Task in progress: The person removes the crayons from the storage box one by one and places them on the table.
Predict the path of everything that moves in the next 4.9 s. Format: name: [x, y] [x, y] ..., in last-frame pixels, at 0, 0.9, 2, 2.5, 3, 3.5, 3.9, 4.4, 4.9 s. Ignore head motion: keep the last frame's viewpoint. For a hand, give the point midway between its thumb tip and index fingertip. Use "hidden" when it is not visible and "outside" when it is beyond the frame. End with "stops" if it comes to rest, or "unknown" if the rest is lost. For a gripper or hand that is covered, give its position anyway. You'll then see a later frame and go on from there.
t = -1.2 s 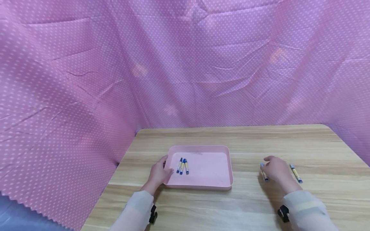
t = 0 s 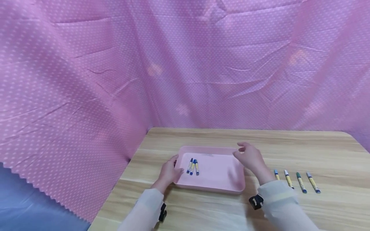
gray crayon: [197, 167] [197, 167] [197, 166] [197, 165] [198, 164] [206, 154] [217, 145] [244, 144] [264, 150]
right hand: [233, 148] [205, 157] [196, 164] [195, 166] [195, 164] [204, 154] [216, 145] [241, 143] [262, 149]

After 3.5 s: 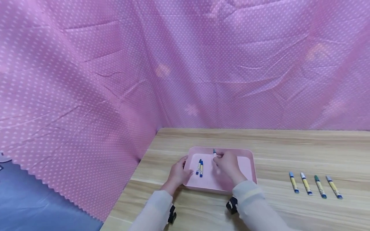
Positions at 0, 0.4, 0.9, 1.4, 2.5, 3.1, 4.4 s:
gray crayon: [215, 156] [227, 147] [255, 147] [278, 153] [282, 177] [282, 180] [279, 181]
right hand: [213, 156] [225, 148] [253, 146] [275, 152] [280, 177] [281, 180] [261, 146]

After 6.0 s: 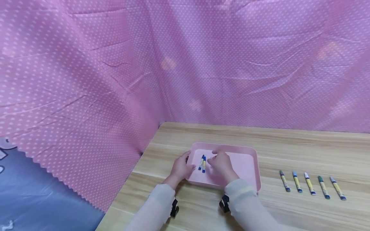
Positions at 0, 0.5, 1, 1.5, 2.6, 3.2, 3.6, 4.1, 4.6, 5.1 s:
royal blue crayon: [204, 165] [204, 164] [205, 168] [206, 169] [227, 149] [260, 152] [277, 166] [277, 174] [276, 178] [273, 179]
right hand: [208, 156] [203, 160] [202, 164] [203, 166] [224, 146] [256, 148] [273, 162] [275, 171] [273, 175] [274, 166]

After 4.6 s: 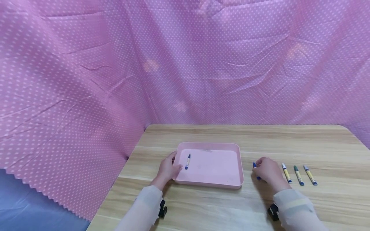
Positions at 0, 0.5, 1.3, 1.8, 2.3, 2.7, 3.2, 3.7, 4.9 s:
dark blue-green crayon: [188, 162] [188, 162] [188, 162] [188, 162] [188, 162] [188, 162] [187, 162] [187, 162] [223, 141]
right hand: [254, 168] [254, 160] [238, 140] [214, 142] [195, 151] [188, 157] [184, 163] [184, 162] [220, 139]

